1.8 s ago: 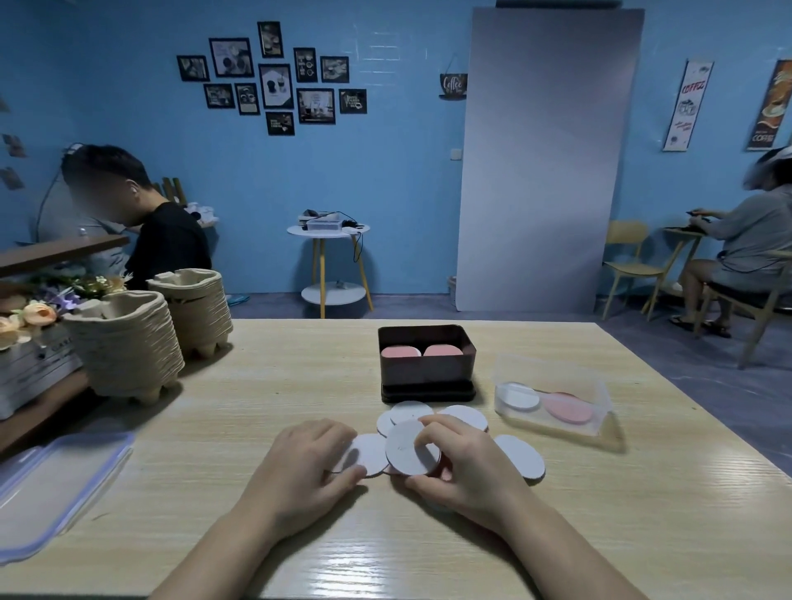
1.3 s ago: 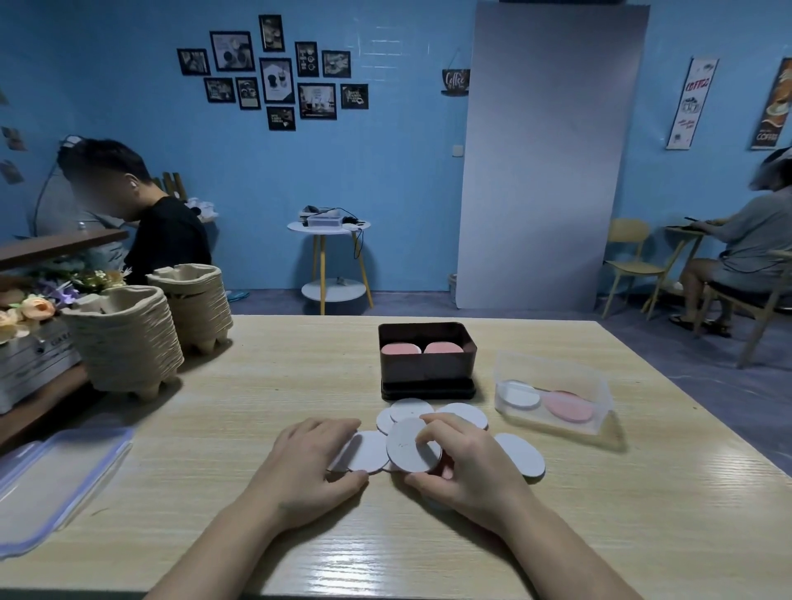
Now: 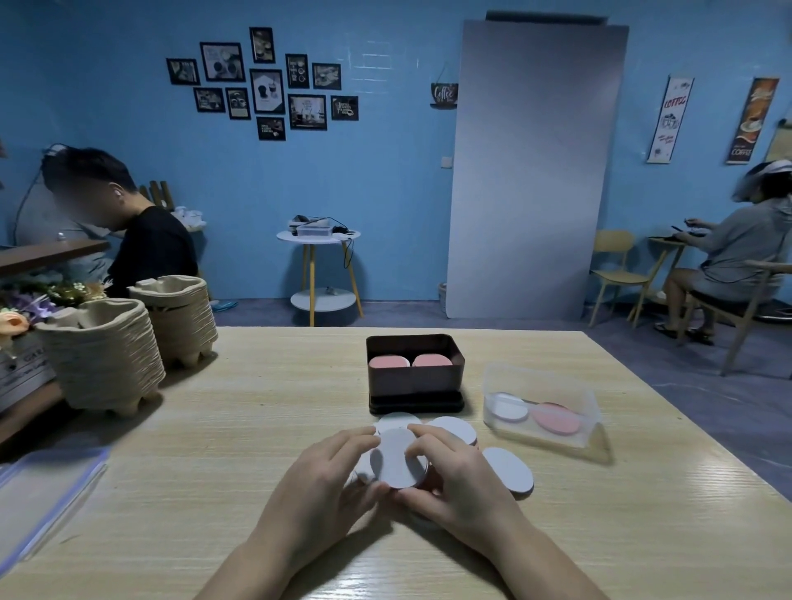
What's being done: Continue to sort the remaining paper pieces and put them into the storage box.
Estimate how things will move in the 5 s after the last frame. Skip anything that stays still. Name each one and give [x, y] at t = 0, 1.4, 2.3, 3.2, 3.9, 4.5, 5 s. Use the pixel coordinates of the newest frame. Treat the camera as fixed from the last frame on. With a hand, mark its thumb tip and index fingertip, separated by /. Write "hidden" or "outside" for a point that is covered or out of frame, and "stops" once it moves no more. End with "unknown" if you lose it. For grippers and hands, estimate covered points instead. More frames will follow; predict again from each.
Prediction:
stack of round paper pieces: [400, 458] [407, 458] [406, 452] [417, 388] [389, 341] [386, 352] [393, 359]
left hand: [383, 486]/[379, 445] [370, 498]/[363, 450] [392, 485]/[391, 443] [371, 409]/[373, 382] [369, 396]/[375, 360] [368, 395]/[374, 361] [409, 467]/[409, 459]
right hand: [396, 494]/[413, 465] [398, 493]/[415, 462] [402, 484]/[421, 459] [413, 415]/[432, 395] [380, 358]/[399, 341] [396, 354]/[405, 344] [452, 467]/[453, 465]

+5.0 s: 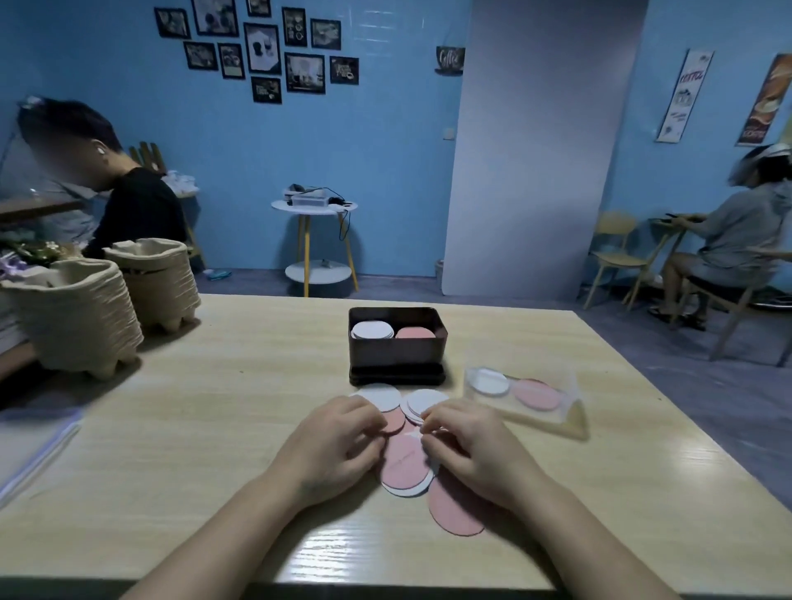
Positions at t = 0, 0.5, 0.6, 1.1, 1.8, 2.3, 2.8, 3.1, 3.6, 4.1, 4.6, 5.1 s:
stack of round paper pieces: [405, 460] [404, 464] [406, 465] [444, 447] [434, 438] [403, 437] [406, 439] [408, 442] [439, 438] [454, 434] [445, 437] [431, 445]
white paper disc: hidden hidden hidden [404, 466] [391, 437] hidden hidden hidden hidden hidden hidden hidden
white paper disc: hidden hidden hidden hidden hidden hidden hidden hidden [409, 463] [407, 454] [410, 443] hidden
left hand: [382, 438]/[383, 430] [380, 469]/[382, 453] [381, 468]/[383, 453] [401, 492]/[403, 439] [384, 471]/[379, 428] [387, 467]/[387, 419] [376, 458]/[383, 439] [378, 456]/[389, 438] [395, 461]/[396, 445] [409, 484]/[407, 437] [406, 475]/[401, 434] [413, 474]/[412, 432]
right hand: [425, 439]/[427, 437] [404, 495]/[416, 472] [405, 494]/[417, 473] [441, 475]/[447, 451] [428, 465]/[431, 434] [412, 464]/[420, 450] [403, 477]/[414, 450] [404, 481]/[416, 455] [434, 473]/[446, 448] [447, 469]/[461, 450] [441, 469]/[447, 437] [437, 479]/[445, 450]

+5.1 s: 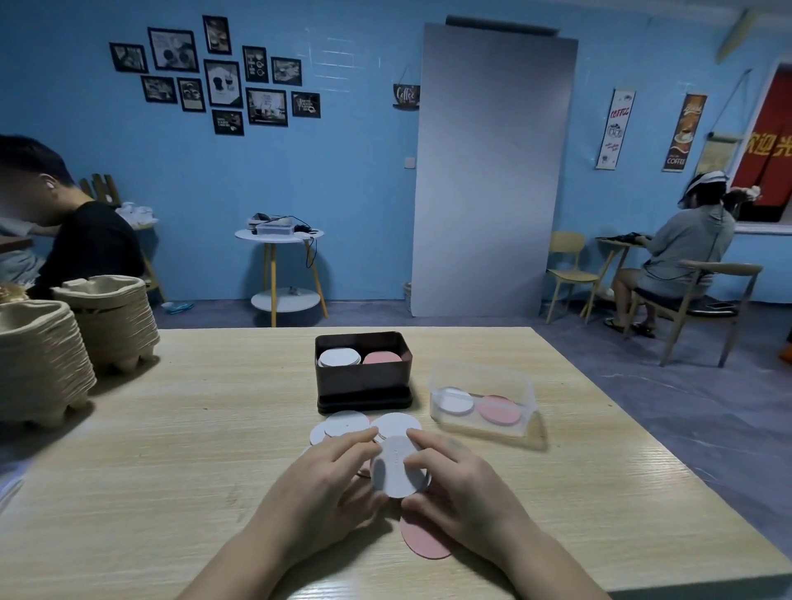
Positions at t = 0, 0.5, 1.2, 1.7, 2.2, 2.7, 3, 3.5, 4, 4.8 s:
stack of round paper pieces: [398, 466] [403, 466] [464, 476] [458, 478] [416, 478] [420, 472] [420, 476] [414, 460] [392, 349] [382, 345]
pink paper disc: [427, 533] [427, 533] [435, 532] [398, 493] hidden hidden hidden hidden hidden hidden
left hand: [382, 498]/[380, 455] [378, 489]/[382, 477] [430, 568]/[442, 493] [398, 515]/[397, 474] [407, 509]/[403, 478] [393, 497]/[402, 473] [391, 496]/[399, 481] [387, 479]/[391, 450] [337, 377]/[341, 363] [335, 377]/[340, 366]
right hand: [406, 500]/[412, 470] [402, 503]/[408, 465] [464, 513]/[474, 487] [458, 514]/[466, 484] [416, 512]/[414, 471] [419, 509]/[428, 470] [415, 513]/[427, 480] [408, 493]/[418, 457] [386, 368]/[396, 350] [373, 352]/[387, 344]

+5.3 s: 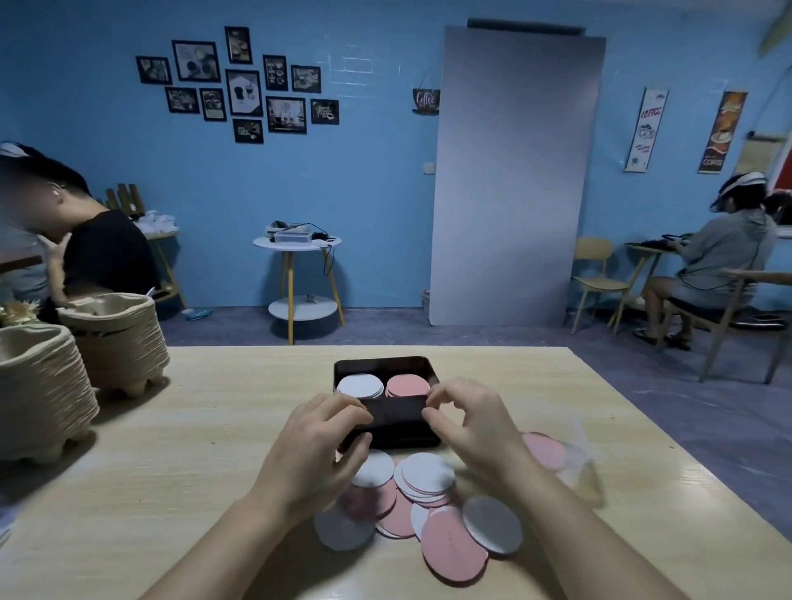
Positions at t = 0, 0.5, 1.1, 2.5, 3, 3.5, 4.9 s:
stack of round paper pieces: [491, 523] [494, 526] [489, 522] [448, 524] [482, 523] [487, 518] [461, 518]
white paper disc: hidden hidden hidden hidden [444, 548] [432, 535] hidden
left hand: [365, 436]/[369, 424] [437, 551]/[435, 528] [451, 581]/[444, 536] [426, 555]/[432, 511] [444, 579]/[429, 553] [433, 572]/[420, 530] [429, 554]/[432, 525]
right hand: [429, 414]/[433, 414] [484, 562]/[488, 525] [491, 560]/[494, 529] [439, 566]/[443, 506] [479, 563]/[482, 510] [481, 559]/[488, 511] [459, 568]/[463, 520]

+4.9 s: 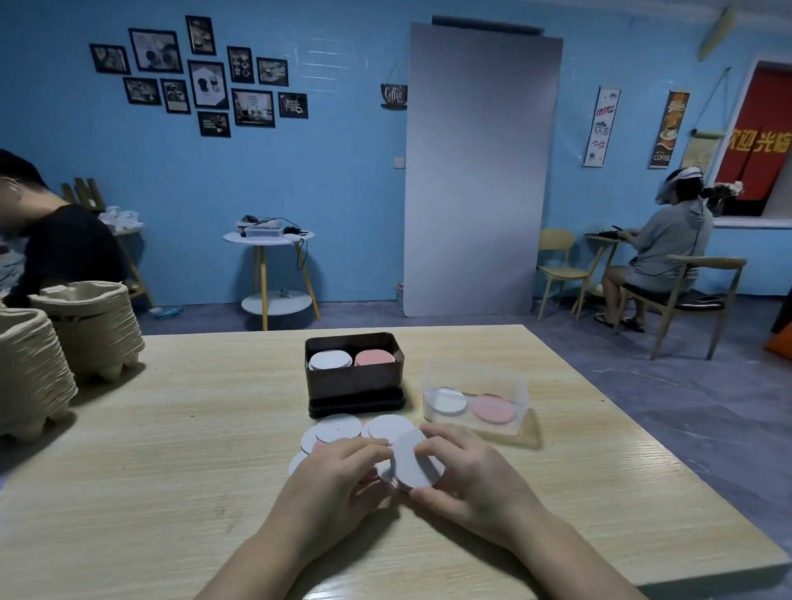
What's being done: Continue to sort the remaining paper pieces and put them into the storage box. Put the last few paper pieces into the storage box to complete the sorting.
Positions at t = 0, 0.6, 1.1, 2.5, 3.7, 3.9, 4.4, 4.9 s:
stack of round paper pieces: [417, 459] [450, 459] [450, 455] [431, 438] [399, 437] [377, 432] [385, 435] [401, 438]
pink paper disc: hidden [400, 485] [392, 471] hidden hidden hidden hidden hidden
left hand: [388, 485]/[391, 463] [400, 498]/[383, 494] [393, 498]/[371, 476] [389, 453]/[395, 424] [370, 457]/[367, 440] [370, 457]/[369, 435] [358, 456]/[363, 438] [347, 445]/[337, 452]
right hand: [413, 495]/[418, 459] [444, 491]/[452, 457] [445, 488]/[452, 458] [422, 467]/[431, 439] [392, 463]/[390, 417] [375, 462]/[380, 431] [381, 468]/[389, 437] [395, 471]/[404, 442]

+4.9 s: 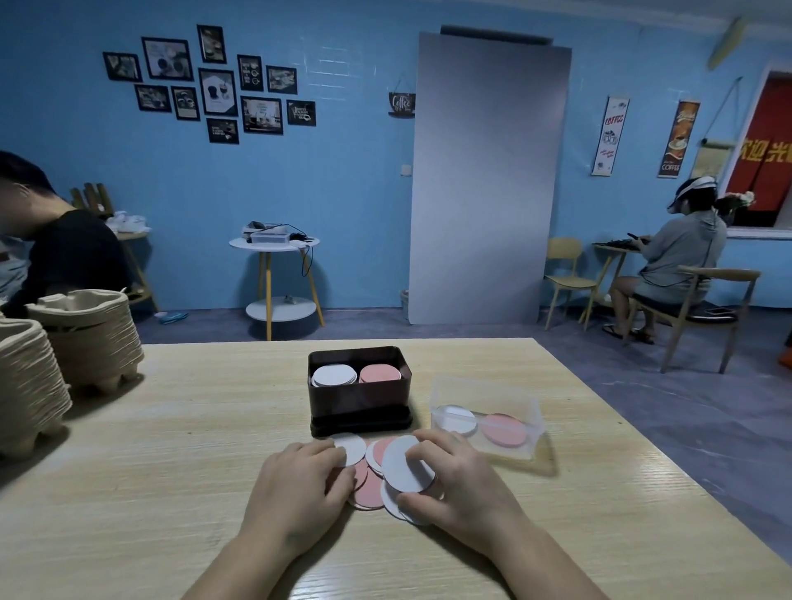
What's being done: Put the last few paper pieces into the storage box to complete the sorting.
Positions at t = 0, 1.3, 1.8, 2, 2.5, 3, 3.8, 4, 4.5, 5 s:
stack of round paper pieces: [408, 464] [378, 458] [369, 459] [368, 466] [385, 459] [389, 455] [368, 465] [367, 467] [384, 437] [378, 347]
left hand: [351, 470]/[340, 476] [351, 486]/[333, 475] [342, 486]/[339, 467] [338, 497]/[341, 472] [346, 501]/[326, 467] [342, 496]/[334, 469] [343, 493]/[354, 466] [341, 492]/[354, 464] [346, 482]/[352, 441] [330, 410]/[333, 389]
right hand: [401, 500]/[412, 468] [370, 493]/[375, 442] [361, 496]/[377, 463] [359, 500]/[374, 468] [377, 494]/[394, 467] [379, 490]/[395, 466] [361, 499]/[368, 461] [360, 511]/[364, 463] [374, 469]/[386, 438] [368, 366]/[384, 348]

